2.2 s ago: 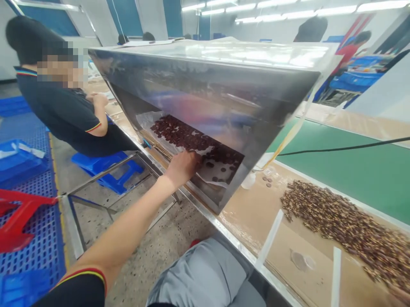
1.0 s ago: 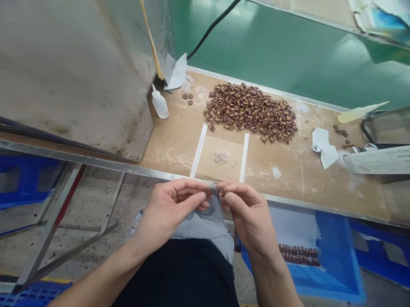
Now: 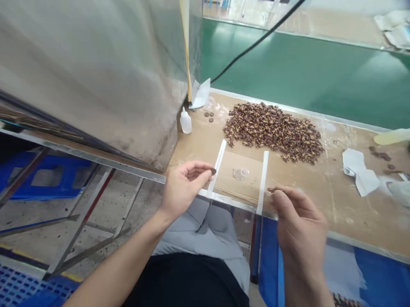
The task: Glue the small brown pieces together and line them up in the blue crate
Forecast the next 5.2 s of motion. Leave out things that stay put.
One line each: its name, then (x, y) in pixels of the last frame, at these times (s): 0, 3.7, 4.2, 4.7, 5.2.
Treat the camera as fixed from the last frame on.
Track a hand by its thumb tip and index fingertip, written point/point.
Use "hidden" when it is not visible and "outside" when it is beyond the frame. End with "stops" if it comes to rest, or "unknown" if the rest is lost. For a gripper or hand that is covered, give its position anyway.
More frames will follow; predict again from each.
small brown disc: (213, 171) hidden (212, 197) (214, 202) (220, 202)
small brown and gold figurine: (270, 190) (252, 196) (221, 202) (219, 203) (224, 203)
left hand: (213, 172)/(212, 171) (181, 198)/(180, 196) (214, 198)/(210, 198) (216, 203)/(213, 201) (222, 202)/(223, 198)
right hand: (273, 190)/(275, 188) (255, 199)/(255, 196) (226, 202)/(225, 199) (224, 201)/(222, 201) (230, 197)/(225, 200)

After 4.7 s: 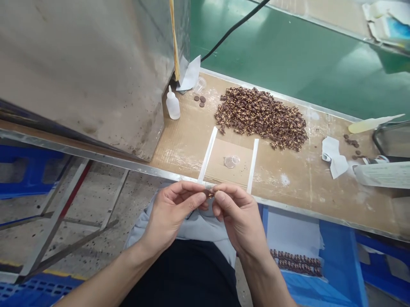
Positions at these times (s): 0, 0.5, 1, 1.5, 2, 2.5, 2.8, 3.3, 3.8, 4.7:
small brown disc: (206, 193) (212, 193) hidden hidden hidden hidden hidden hidden hidden (214, 183)
small brown and gold figurine: (211, 194) (217, 193) (253, 171) (237, 160) (233, 160) (234, 158) (233, 158) (241, 158) (240, 162) (238, 179)
left hand: (208, 193)/(204, 191) (214, 193)/(215, 188) (207, 165)/(205, 158) (204, 166)/(204, 160) (203, 167)/(205, 160) (203, 167)/(205, 161) (204, 167)/(205, 161) (203, 167)/(205, 160) (205, 166)/(205, 160) (215, 183)/(217, 177)
right hand: (217, 192)/(214, 191) (223, 187)/(217, 190) (257, 172)/(256, 169) (244, 159)/(240, 158) (239, 157)/(233, 158) (240, 157)/(238, 156) (239, 157)/(237, 157) (247, 157)/(244, 156) (247, 162)/(243, 161) (244, 179)/(243, 177)

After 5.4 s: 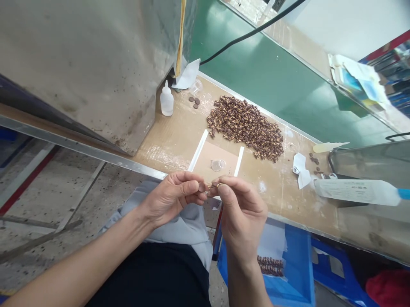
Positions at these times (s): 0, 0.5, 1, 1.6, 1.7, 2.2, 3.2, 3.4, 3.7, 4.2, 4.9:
small brown disc: (202, 187) (202, 187) (201, 186) (204, 188) (204, 188) (207, 189) (213, 195) hidden hidden hidden (255, 225)
small brown and gold figurine: (215, 185) (210, 184) (208, 184) (210, 188) (210, 189) (211, 189) (217, 196) (240, 183) (256, 178) (258, 177) (260, 227)
left hand: (202, 185)/(204, 185) (203, 183)/(201, 186) (203, 184)/(201, 185) (207, 185)/(203, 185) (207, 185)/(204, 186) (211, 185)/(204, 187) (209, 199)/(212, 211) (209, 197)/(208, 208) (206, 202)/(204, 210) (213, 203)/(213, 209) (246, 227)/(255, 234)
right hand: (219, 186)/(220, 182) (216, 186)/(217, 182) (214, 187)/(215, 183) (215, 190)/(216, 188) (216, 190)/(217, 188) (216, 193)/(216, 190) (218, 197)/(222, 195) (248, 187)/(249, 184) (263, 181)/(259, 178) (265, 183)/(261, 179) (262, 231)/(279, 234)

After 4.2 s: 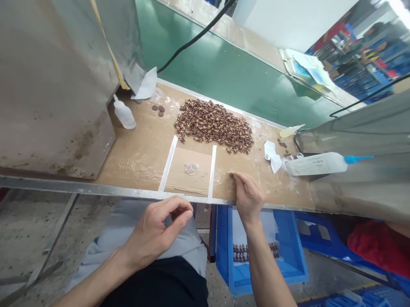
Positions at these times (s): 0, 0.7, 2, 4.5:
small brown disc: hidden (225, 224) (239, 220) hidden
small brown and gold figurine: (232, 174) (231, 225) (243, 222) hidden
left hand: (188, 211)/(189, 217) (219, 229)/(226, 233) (231, 224)/(238, 233) (215, 251)/(206, 250)
right hand: (239, 178)/(235, 175) (234, 228)/(245, 228) (247, 228)/(263, 227) (252, 230)/(248, 234)

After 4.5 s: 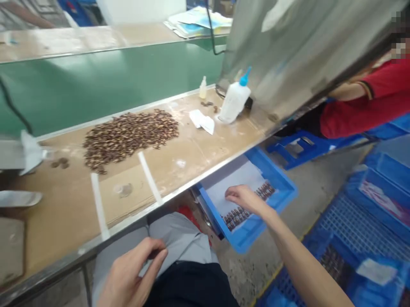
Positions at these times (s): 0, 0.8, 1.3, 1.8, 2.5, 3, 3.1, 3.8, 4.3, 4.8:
small brown and gold figurine: hidden hidden hidden hidden (131, 202) (86, 253) (85, 254) (107, 217) (105, 204) (103, 204)
left hand: (166, 253)/(164, 257) outside outside outside (67, 271)/(70, 262) (85, 259)/(79, 249) (86, 260)/(81, 251) (84, 273)/(96, 255) (81, 252)/(93, 241) (84, 251)/(96, 240)
right hand: (226, 197)/(226, 201) (156, 158)/(158, 162) unknown

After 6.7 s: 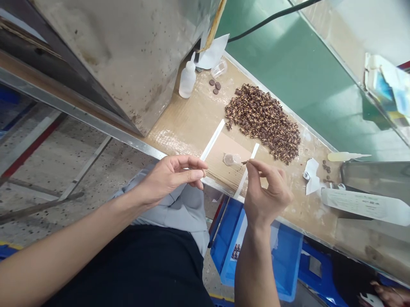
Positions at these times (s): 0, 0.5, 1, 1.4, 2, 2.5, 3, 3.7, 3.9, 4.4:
small brown and gold figurine: (244, 162) (244, 168) (256, 179) (236, 185) (230, 185) (226, 182) stops
left hand: (208, 173)/(207, 170) (208, 175)/(207, 171) (213, 178)/(215, 175) (217, 182)/(219, 178) (218, 180)/(216, 181) (220, 180)/(214, 180) (221, 179)/(214, 178) (226, 178)/(218, 180) stops
right hand: (250, 163)/(247, 163) (248, 170)/(243, 169) (261, 182)/(268, 181) (241, 187)/(246, 187) (234, 185)/(239, 184) (231, 183)/(236, 182) (227, 185)/(231, 182) (224, 188)/(234, 187) (224, 188)/(234, 186) (225, 187)/(230, 186)

